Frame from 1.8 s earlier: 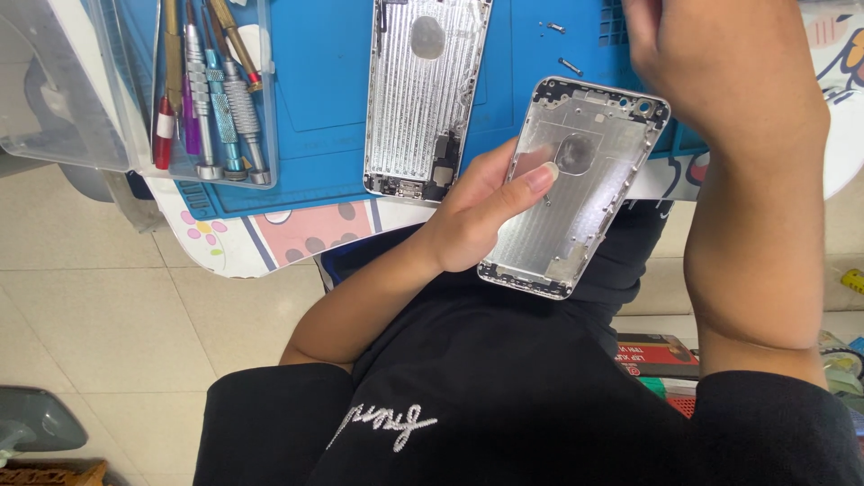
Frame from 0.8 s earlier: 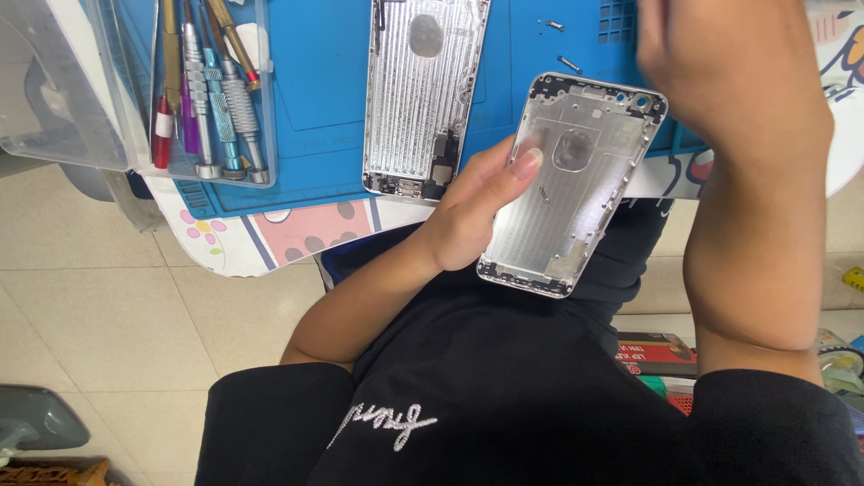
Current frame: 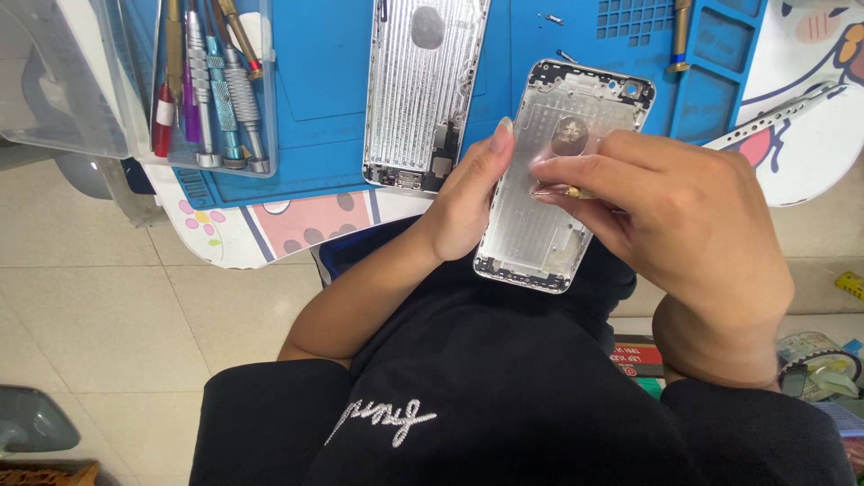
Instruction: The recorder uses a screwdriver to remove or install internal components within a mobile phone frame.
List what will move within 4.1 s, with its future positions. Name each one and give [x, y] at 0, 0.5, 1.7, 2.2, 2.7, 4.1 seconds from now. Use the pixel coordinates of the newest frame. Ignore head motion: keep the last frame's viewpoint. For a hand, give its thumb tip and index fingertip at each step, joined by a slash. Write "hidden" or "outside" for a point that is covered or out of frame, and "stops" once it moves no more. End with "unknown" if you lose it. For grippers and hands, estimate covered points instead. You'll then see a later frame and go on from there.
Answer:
gold precision screwdriver: [589, 194] [578, 193] hidden hidden hidden [553, 237]
left hand: [498, 129]/[564, 159] [500, 133]/[561, 166] [508, 134]/[574, 141] [515, 139]/[579, 142] [516, 138]/[575, 142] [496, 131]/[551, 146]
right hand: [551, 203]/[544, 171] [551, 204]/[550, 176] [676, 0]/[676, 3] unknown

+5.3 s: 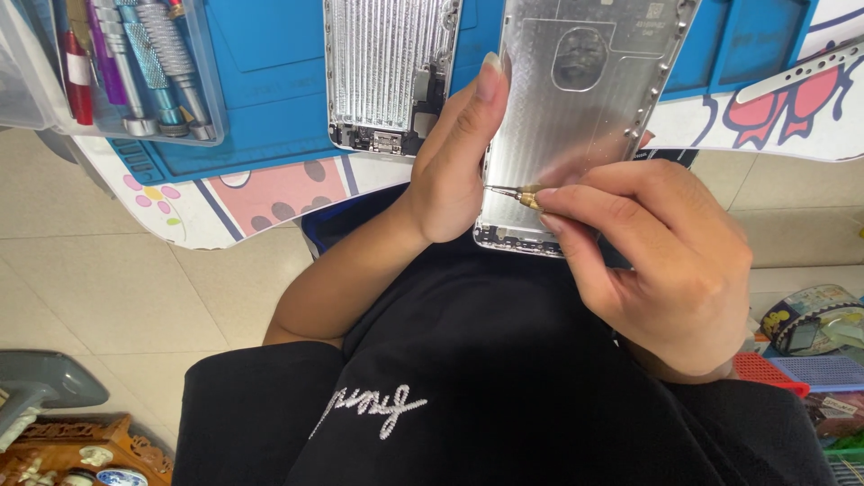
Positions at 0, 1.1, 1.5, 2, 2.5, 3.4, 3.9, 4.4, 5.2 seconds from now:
empty silver phone back housing: [574, 108] [563, 100] [562, 106] [562, 107] [560, 104] [563, 105] [559, 111] [558, 117] [549, 139]
gold precision screwdriver: [545, 203] [529, 200] [523, 194] [529, 203] [538, 206] [556, 211] [628, 199] hidden hidden
left hand: [480, 72]/[555, 84] [450, 61]/[595, 62] [458, 82]/[496, 47] [462, 75]/[520, 55] [460, 79]/[509, 45] [465, 86]/[507, 50] [461, 77]/[535, 54] [466, 56]/[616, 51] [447, 74]/[628, 74]
right hand: [548, 212]/[555, 191] [538, 214]/[533, 181] [546, 201]/[513, 187] [541, 211]/[514, 173] [532, 212]/[498, 174] [524, 204]/[530, 150] [598, 193]/[668, 136] unknown

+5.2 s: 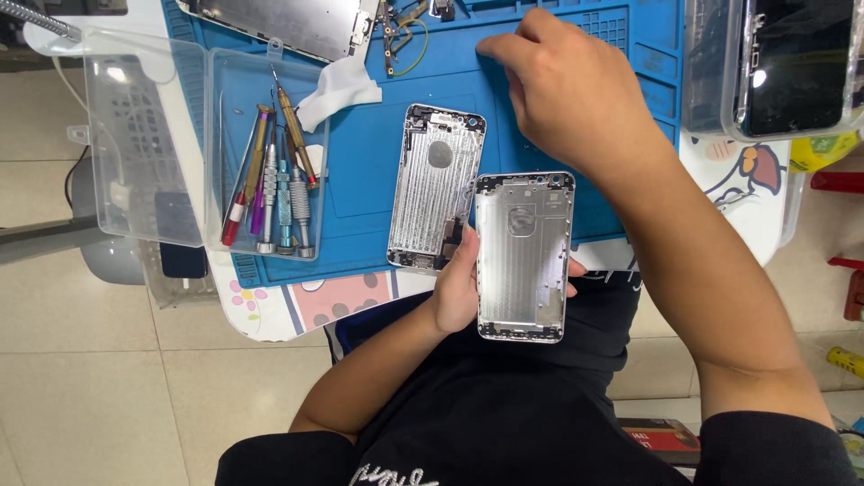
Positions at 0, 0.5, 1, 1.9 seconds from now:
empty silver phone back housing: [522, 257] [525, 257] [520, 243] [515, 238]
gold precision screwdriver: hidden hidden [536, 292] [510, 304]
left hand: [466, 221]/[561, 224] [467, 221]/[560, 223] [463, 217]/[526, 216] [456, 218]/[541, 225]
right hand: [513, 70]/[491, 48] [525, 72]/[484, 12] [512, 287]/[503, 271] [523, 321]/[513, 297]

